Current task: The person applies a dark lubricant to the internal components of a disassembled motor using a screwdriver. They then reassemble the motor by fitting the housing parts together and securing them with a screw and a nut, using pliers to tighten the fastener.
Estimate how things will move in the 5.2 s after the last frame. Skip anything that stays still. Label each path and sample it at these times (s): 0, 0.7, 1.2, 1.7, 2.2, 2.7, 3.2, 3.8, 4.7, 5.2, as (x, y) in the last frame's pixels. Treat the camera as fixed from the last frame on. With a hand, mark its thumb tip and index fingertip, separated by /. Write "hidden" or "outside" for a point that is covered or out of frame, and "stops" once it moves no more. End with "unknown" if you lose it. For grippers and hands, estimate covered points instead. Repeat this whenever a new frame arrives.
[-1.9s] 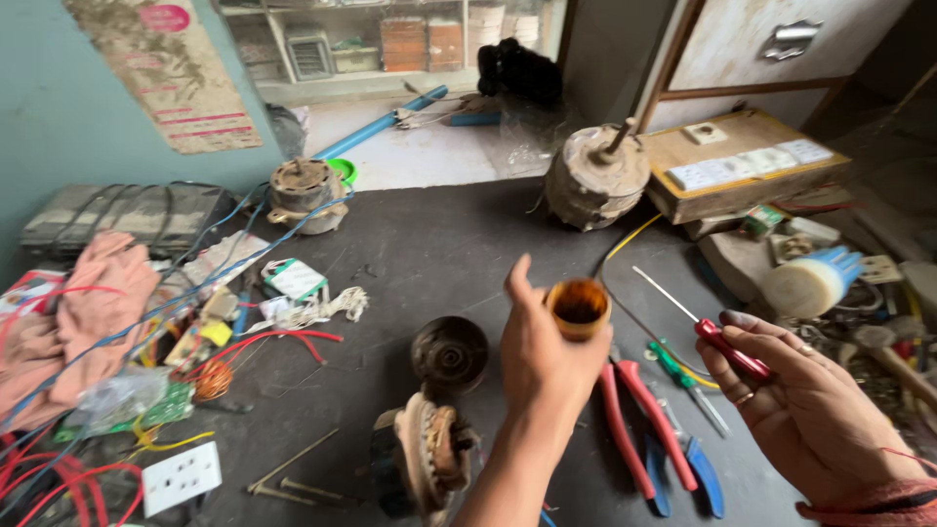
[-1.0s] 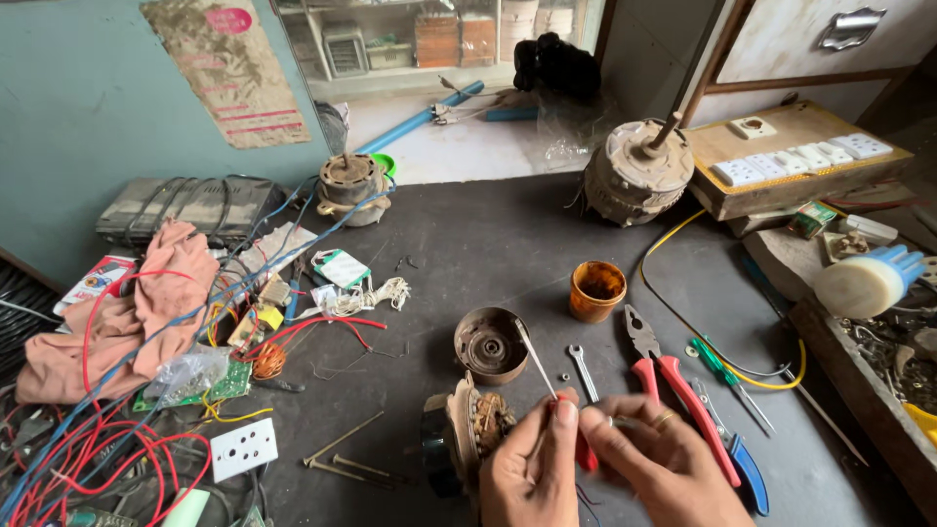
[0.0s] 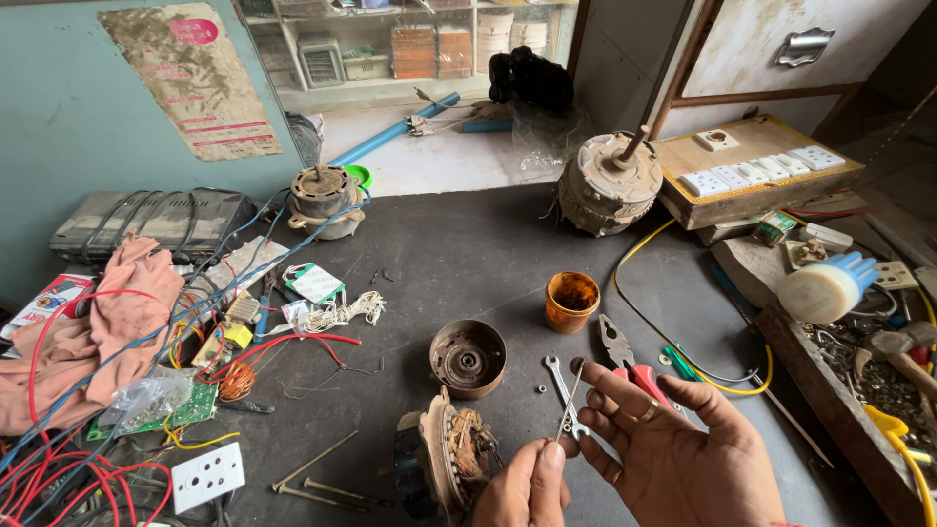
red-handled screwdriver: (556, 441) (558, 457) (350, 364) (353, 388) stops
round brown motor end cover: (468, 359) (468, 359) (468, 359) (468, 359) (468, 359) (468, 359) (468, 359) (468, 359) (468, 359) (547, 360)
left hand: (548, 445)/(562, 450) (549, 449)/(583, 481) (370, 374)/(353, 357) (425, 416)/(413, 361) (438, 423)/(430, 381) (443, 420)/(428, 379) (439, 419)/(425, 375) (441, 419)/(426, 378) (473, 512)/(434, 379) outside/(430, 387)
right hand: (664, 368)/(597, 367) (710, 361)/(611, 349) (598, 421)/(571, 395) (532, 504)/(498, 433) (519, 508)/(494, 434) (560, 488)/(498, 460) (547, 524)/(523, 436) (518, 526)/(508, 446) (488, 420)/(507, 314) (538, 423)/(569, 291)

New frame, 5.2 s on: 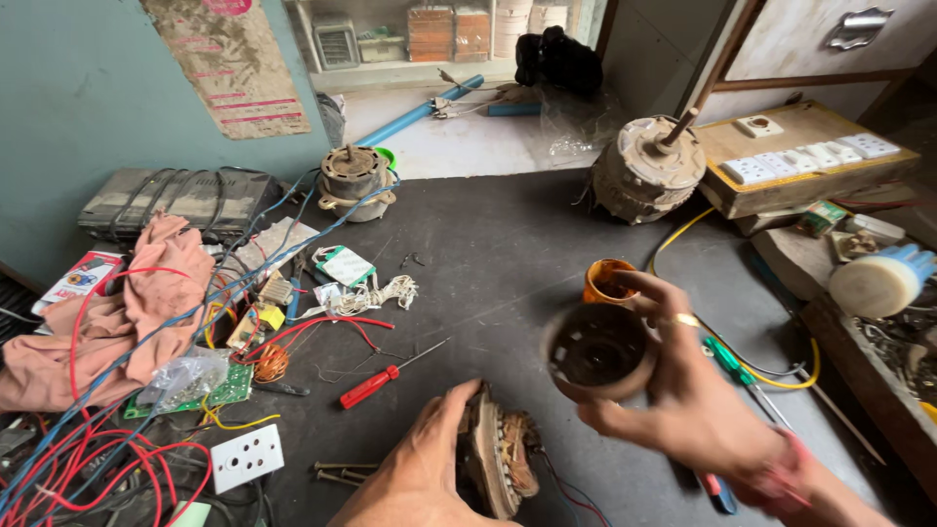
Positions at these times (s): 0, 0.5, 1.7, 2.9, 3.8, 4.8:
black flanged motor body with copper windings: (492, 451) (478, 470) stops
round brown motor end cover: (599, 353) (660, 454) (716, 507) (706, 492) (694, 492) (674, 498)
left hand: outside/(468, 378) outside/(456, 364) (590, 499)/(571, 525) (635, 491)/(648, 484) (634, 506)/(634, 498) (618, 505)/(619, 516)
right hand: (590, 417)/(620, 282) (655, 521)/(677, 351) (689, 414)/(668, 373) outside/(690, 365) outside/(692, 373) outside/(672, 380)

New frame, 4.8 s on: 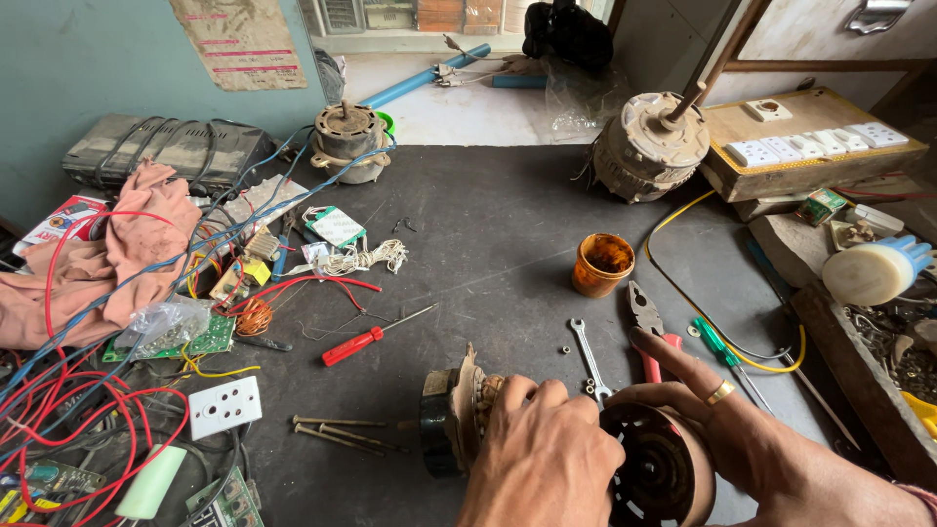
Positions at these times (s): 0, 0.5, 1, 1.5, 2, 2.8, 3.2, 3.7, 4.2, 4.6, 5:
round brown motor end cover: (654, 465) (651, 467) (652, 461) (658, 453) (643, 464) (628, 462) (626, 454) (630, 461) (630, 463) (606, 449) (599, 447)
left hand: (598, 468)/(597, 479) (613, 466)/(585, 464) (594, 433)/(604, 426) (595, 432)/(605, 410) (593, 455)/(597, 410) (541, 461)/(542, 467) (552, 443)/(552, 453) (567, 437)/(550, 458) (590, 460)/(564, 464) (563, 467)/(551, 463) (561, 437)/(555, 428)
right hand: outside/(662, 351) outside/(656, 353) outside/(656, 348) outside/(650, 347) outside/(650, 342) outside/(633, 351) outside/(640, 348) outside/(634, 351) outside/(628, 341) outside/(621, 340) (598, 525)/(606, 350)

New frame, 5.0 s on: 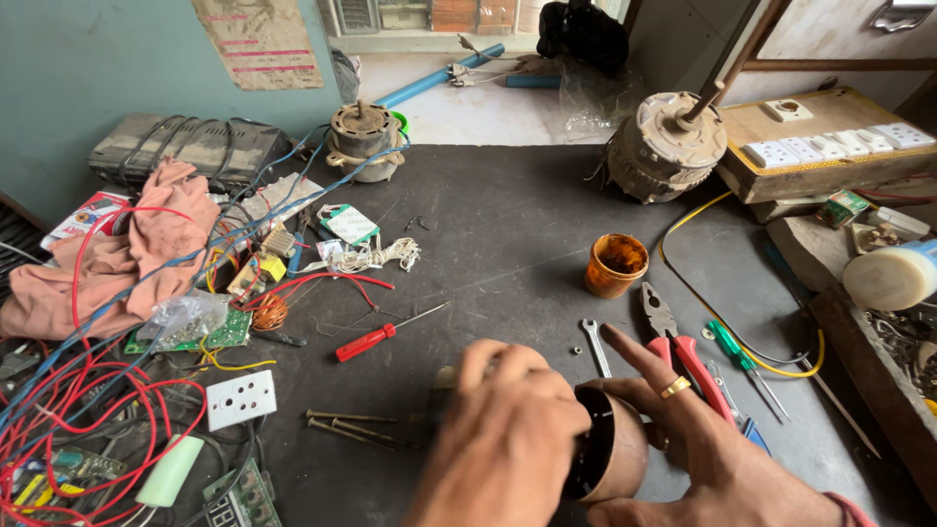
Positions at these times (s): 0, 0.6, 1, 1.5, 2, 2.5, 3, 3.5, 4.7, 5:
black flanged motor body with copper windings: (445, 389) (445, 389) (445, 389) (445, 389) (445, 389) (445, 389) (445, 389) (446, 429) (474, 413) (471, 409)
round brown motor end cover: (609, 445) (591, 430) (583, 443) (549, 417) (552, 421) (544, 424) (536, 434) (520, 435) (532, 419) (535, 414)
left hand: (572, 434)/(566, 425) (526, 513)/(492, 310) (565, 505)/(594, 363) (564, 476)/(542, 350) (560, 478)/(540, 358) (557, 480)/(521, 354) (481, 523)/(441, 322) (495, 521)/(440, 359) (523, 496)/(445, 355) (522, 482)/(454, 357)
right hand: (608, 522)/(617, 347) (601, 443)/(613, 355) (600, 427)/(596, 356) (589, 479)/(600, 369) (623, 500)/(614, 374) (592, 463)/(601, 376) (561, 441)/(546, 392) (533, 481)/(563, 356) (543, 490)/(578, 334) (540, 479)/(587, 332)

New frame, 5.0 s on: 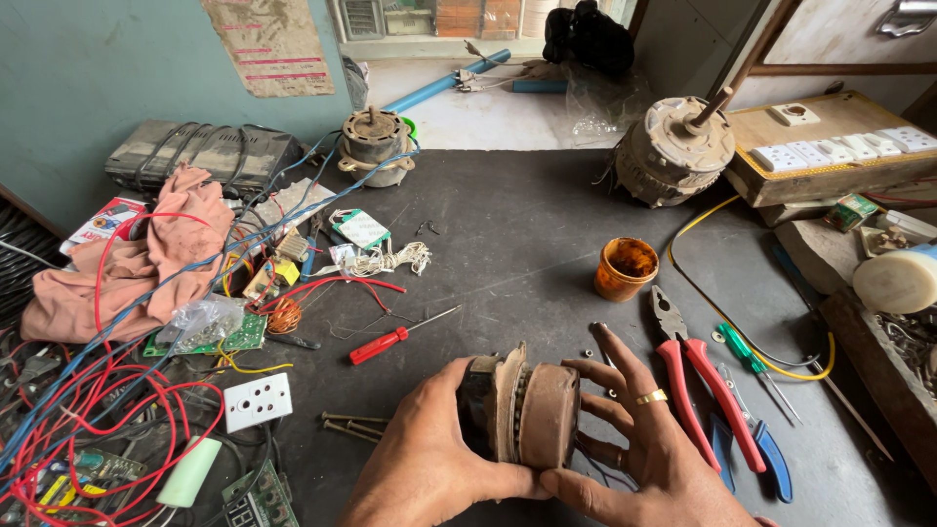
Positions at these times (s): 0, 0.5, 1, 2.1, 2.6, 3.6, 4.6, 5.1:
black flanged motor body with copper windings: (493, 407) (506, 396) (536, 390) (544, 378) (538, 369) (555, 375) (547, 377) (555, 383)
round brown motor end cover: (549, 416) (588, 407) (634, 408) (600, 391) (585, 380) (620, 388) (600, 389) (609, 380)
left hand: (538, 482)/(468, 360) (567, 478)/(476, 344) (593, 486)/(493, 322) (601, 473)/(503, 316) (602, 459)/(519, 316) (611, 458)/(540, 327) (613, 473)/(521, 317) (588, 451)/(517, 317)
right hand: (555, 479)/(600, 335) (608, 463)/(615, 341) (674, 477)/(638, 341) (629, 415)/(645, 316) (605, 445)/(639, 311) (623, 437)/(673, 304) (605, 435)/(646, 308) (593, 423)/(628, 317)

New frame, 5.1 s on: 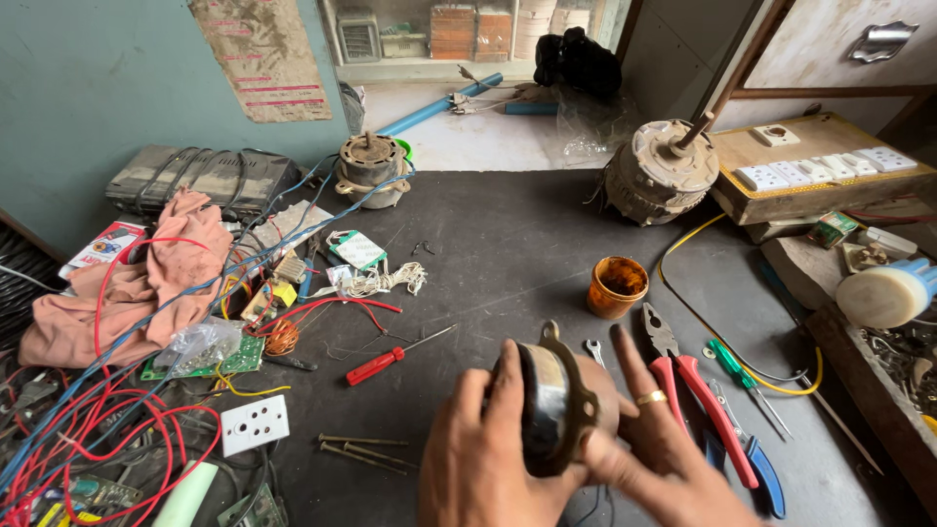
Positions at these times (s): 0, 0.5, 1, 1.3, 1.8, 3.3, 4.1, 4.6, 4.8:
black flanged motor body with copper windings: (548, 405) (572, 425) (552, 458) (445, 384) (339, 373) (489, 410) (498, 412) (508, 396) (509, 394)
round brown motor end cover: (600, 401) (563, 385) (522, 368) (495, 357) hidden hidden hidden hidden hidden
long metal bolt: hidden (467, 407) (467, 407) (464, 404) (460, 399) (563, 400) (553, 396) (561, 388) (557, 382)
left hand: (581, 472)/(510, 339) (539, 434)/(470, 342) (535, 401)/(534, 394) (382, 315)/(458, 329) (235, 314)/(322, 296) (467, 331)/(427, 392) (488, 331)/(438, 386) (501, 334)/(461, 363) (497, 331)/(464, 360)
right hand: (586, 443)/(618, 338) (617, 452)/(632, 346) (571, 493)/(607, 358) (595, 424)/(598, 373) (475, 446)/(474, 428) (597, 425)/(607, 409) (572, 436)/(573, 419) (581, 417)/(575, 362) (577, 416)/(559, 362)

